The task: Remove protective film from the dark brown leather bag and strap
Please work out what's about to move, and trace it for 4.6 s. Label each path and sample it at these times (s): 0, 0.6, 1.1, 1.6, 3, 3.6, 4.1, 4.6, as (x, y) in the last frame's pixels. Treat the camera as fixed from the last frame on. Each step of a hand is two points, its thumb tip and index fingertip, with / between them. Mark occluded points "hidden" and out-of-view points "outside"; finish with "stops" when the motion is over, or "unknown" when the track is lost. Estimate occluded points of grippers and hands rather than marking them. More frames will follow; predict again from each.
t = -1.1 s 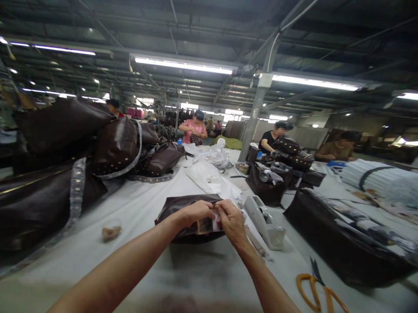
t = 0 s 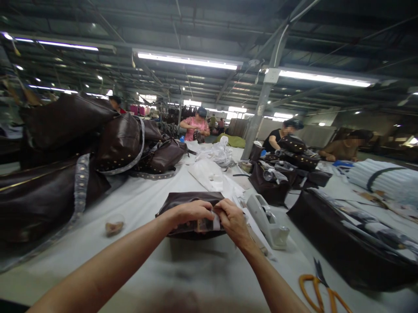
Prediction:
left hand: (212, 219)/(213, 218) (211, 217)/(213, 214) (208, 218)/(208, 218) (207, 219)/(207, 218) (207, 219)/(207, 218) (204, 223)/(208, 221) (203, 220)/(204, 219) (202, 222)/(203, 220)
right hand: (217, 209)/(215, 214) (219, 210)/(214, 215) (214, 209)/(211, 213) (209, 212)/(207, 209) (212, 212)/(210, 217) (210, 232)/(205, 216) (213, 226)/(204, 217) (212, 225)/(204, 223)

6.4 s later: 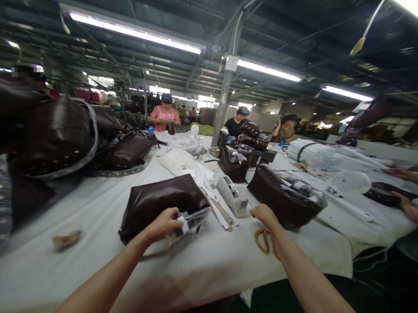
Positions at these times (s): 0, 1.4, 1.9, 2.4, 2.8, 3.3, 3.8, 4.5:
left hand: (180, 226)/(181, 224) (182, 226)/(183, 224) (184, 226)/(183, 223) (184, 225)/(182, 224) (185, 225)/(182, 224) (186, 235)/(186, 230) (142, 277)/(156, 246) (135, 230)/(143, 214)
right hand: (248, 208)/(252, 214) (188, 228)/(190, 239) (191, 239)/(192, 237) (187, 234)/(190, 231) (188, 239)/(190, 239) (186, 235)/(188, 237) (191, 253)/(190, 259) (187, 230)/(177, 220)

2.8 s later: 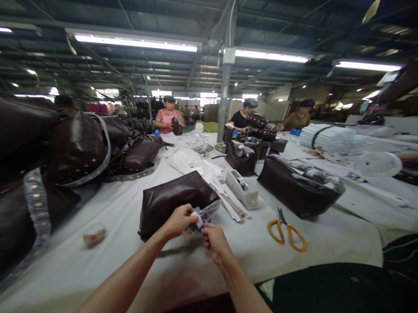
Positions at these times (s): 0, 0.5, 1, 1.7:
left hand: (196, 218)/(193, 218) (197, 226)/(198, 222) (161, 265)/(171, 238) (151, 225)/(157, 210)
right hand: (200, 231)/(202, 231) (198, 226)/(200, 229) (204, 243)/(204, 249) (199, 222)/(189, 214)

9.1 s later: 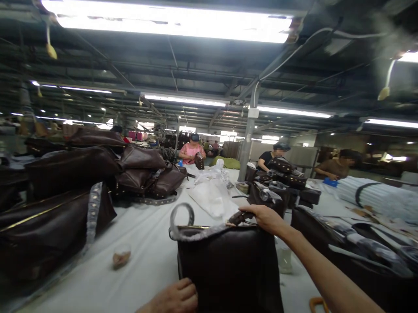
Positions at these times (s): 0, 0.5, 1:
dark brown leather bag with studded strap: (227, 265) (228, 275) (232, 271)
left hand: outside (228, 244)/(233, 221) (231, 221)/(237, 210)
right hand: (254, 218)/(239, 212) (267, 230)/(250, 216) (266, 229)/(259, 212)

